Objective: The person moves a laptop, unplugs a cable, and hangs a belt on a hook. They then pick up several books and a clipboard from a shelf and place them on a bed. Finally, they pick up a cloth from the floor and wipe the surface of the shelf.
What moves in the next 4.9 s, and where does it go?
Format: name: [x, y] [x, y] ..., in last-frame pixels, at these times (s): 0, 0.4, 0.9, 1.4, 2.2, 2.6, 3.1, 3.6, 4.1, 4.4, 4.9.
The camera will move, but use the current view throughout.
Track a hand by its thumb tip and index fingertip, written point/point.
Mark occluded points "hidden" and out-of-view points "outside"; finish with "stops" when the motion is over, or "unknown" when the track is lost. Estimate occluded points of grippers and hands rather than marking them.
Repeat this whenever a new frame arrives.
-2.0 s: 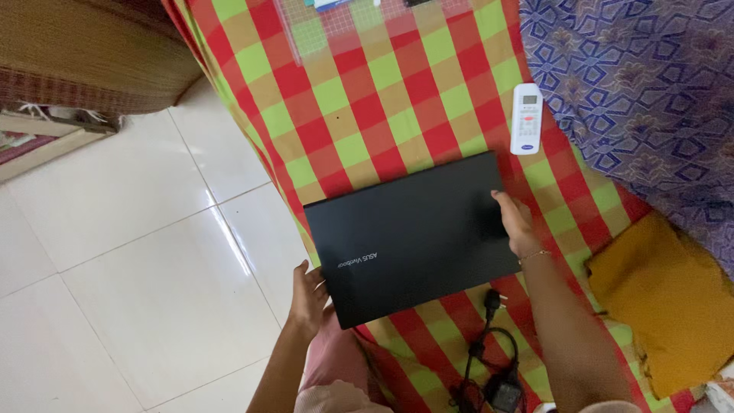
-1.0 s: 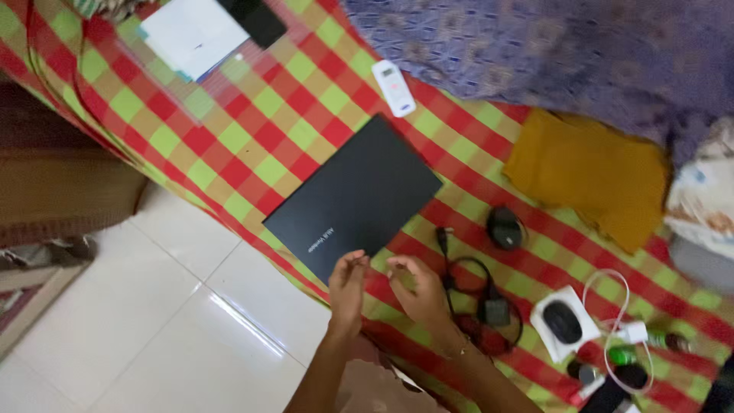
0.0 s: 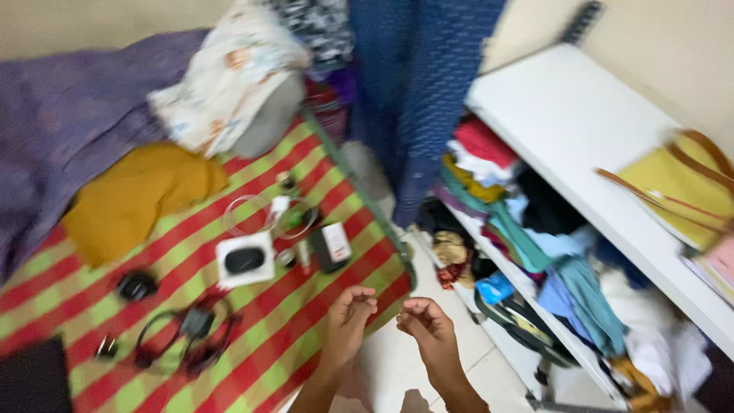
left hand: [370, 304]/[372, 293] [465, 251]/[470, 246] [552, 200]/[552, 199] [649, 185]/[649, 185] outside outside outside outside outside outside outside
right hand: [406, 316]/[404, 306] [497, 285]/[497, 278] [581, 240]/[582, 234] [707, 232]/[708, 229] outside outside outside outside outside outside outside

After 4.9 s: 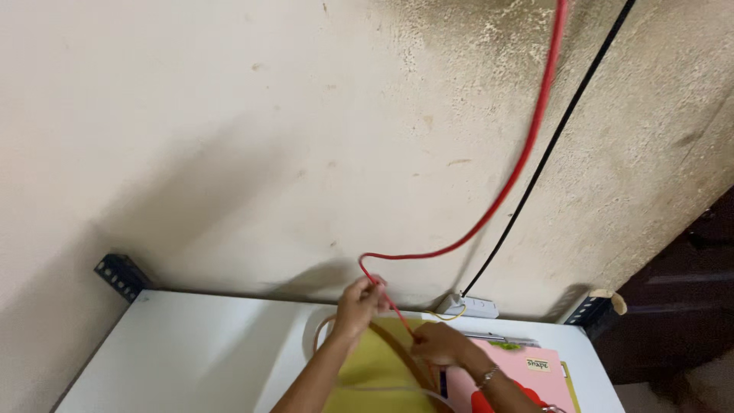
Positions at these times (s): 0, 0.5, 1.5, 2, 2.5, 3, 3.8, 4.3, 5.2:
red charging cable: [424, 255] [375, 242] [387, 273] [377, 259] [383, 253] [383, 253] [383, 253] [383, 253] hidden
brown leather belt: [392, 350] [392, 350] [392, 350] [392, 350] [392, 373] [405, 399] outside hidden hidden
left hand: [380, 288]/[385, 287] [353, 260]/[354, 257] [341, 301]/[323, 276] [370, 283]/[366, 281] [392, 379]/[389, 346] outside/[352, 391] outside outside unknown
right hand: [412, 352]/[425, 354] [427, 313]/[441, 318] [413, 296]/[416, 291] [400, 307]/[403, 292] outside/[429, 379] [429, 402]/[436, 386] outside outside unknown

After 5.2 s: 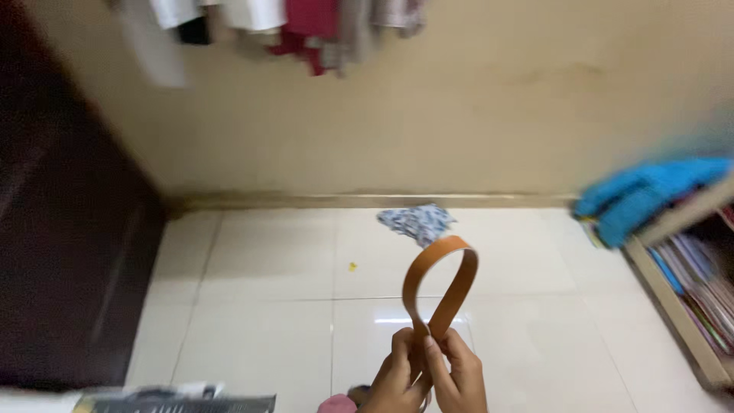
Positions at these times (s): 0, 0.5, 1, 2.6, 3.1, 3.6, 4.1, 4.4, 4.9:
brown leather belt: [438, 298] [538, 319] [686, 395] outside outside outside outside outside outside
left hand: [430, 363]/[420, 332] [480, 343]/[484, 322] [592, 378]/[605, 375] unknown
right hand: [427, 340]/[421, 329] [488, 332]/[500, 324] [598, 385]/[632, 393] unknown

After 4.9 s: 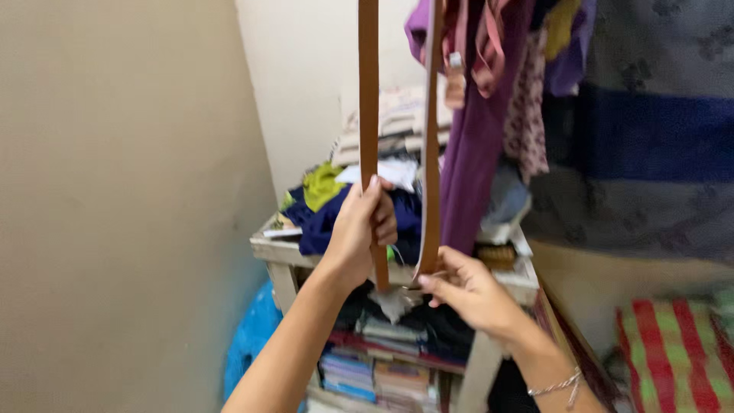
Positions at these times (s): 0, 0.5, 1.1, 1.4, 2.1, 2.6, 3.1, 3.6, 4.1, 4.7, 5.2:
brown leather belt: [401, 143] [463, 184] [523, 204] [523, 189] [477, 162] [455, 168] [434, 165] [424, 164] [419, 161] [436, 159] [427, 163]
left hand: [373, 180]/[384, 189] [401, 232]/[405, 259] [408, 232]/[420, 262] [418, 236]/[431, 267] [448, 280]/[431, 258] [433, 286]/[441, 254] [417, 272]/[437, 265] [420, 285]/[419, 270] [411, 290]/[416, 277] [418, 315]/[400, 261] [419, 325]/[388, 269]
right hand: [422, 277]/[417, 269] [451, 329]/[459, 313] [512, 304]/[530, 290] [496, 288]/[516, 275] [435, 314]/[442, 303] [424, 314]/[436, 299] [436, 296]/[447, 252] [437, 287]/[459, 245] [419, 266]/[430, 252] [424, 296]/[426, 284] [423, 310]/[432, 302]

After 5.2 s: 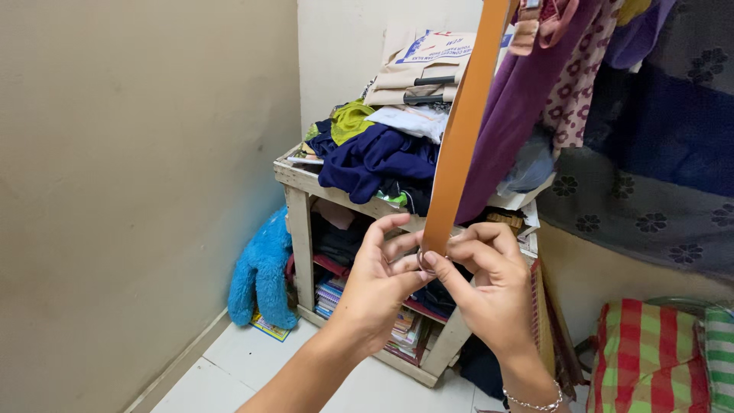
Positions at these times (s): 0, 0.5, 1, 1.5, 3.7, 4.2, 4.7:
brown leather belt: [467, 124] [476, 126] [466, 126] [471, 121] [480, 62] [555, 39] [512, 106]
left hand: [426, 273]/[406, 219] [422, 270]/[410, 240] [421, 260]/[413, 245] [409, 270]/[405, 260] unknown
right hand: [432, 260]/[442, 256] [435, 251]/[445, 247] [432, 256]/[438, 235] [406, 275]/[437, 221] outside outside [442, 319]/[446, 283]

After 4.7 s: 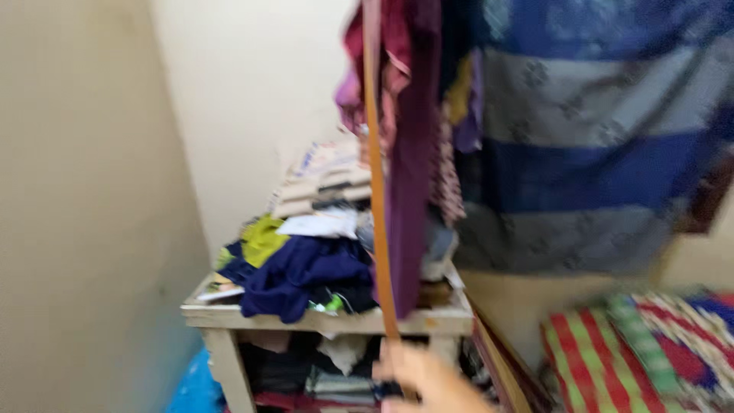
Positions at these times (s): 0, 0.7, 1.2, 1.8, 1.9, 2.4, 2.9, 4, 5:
right hand: [395, 394]/[385, 354] outside unknown

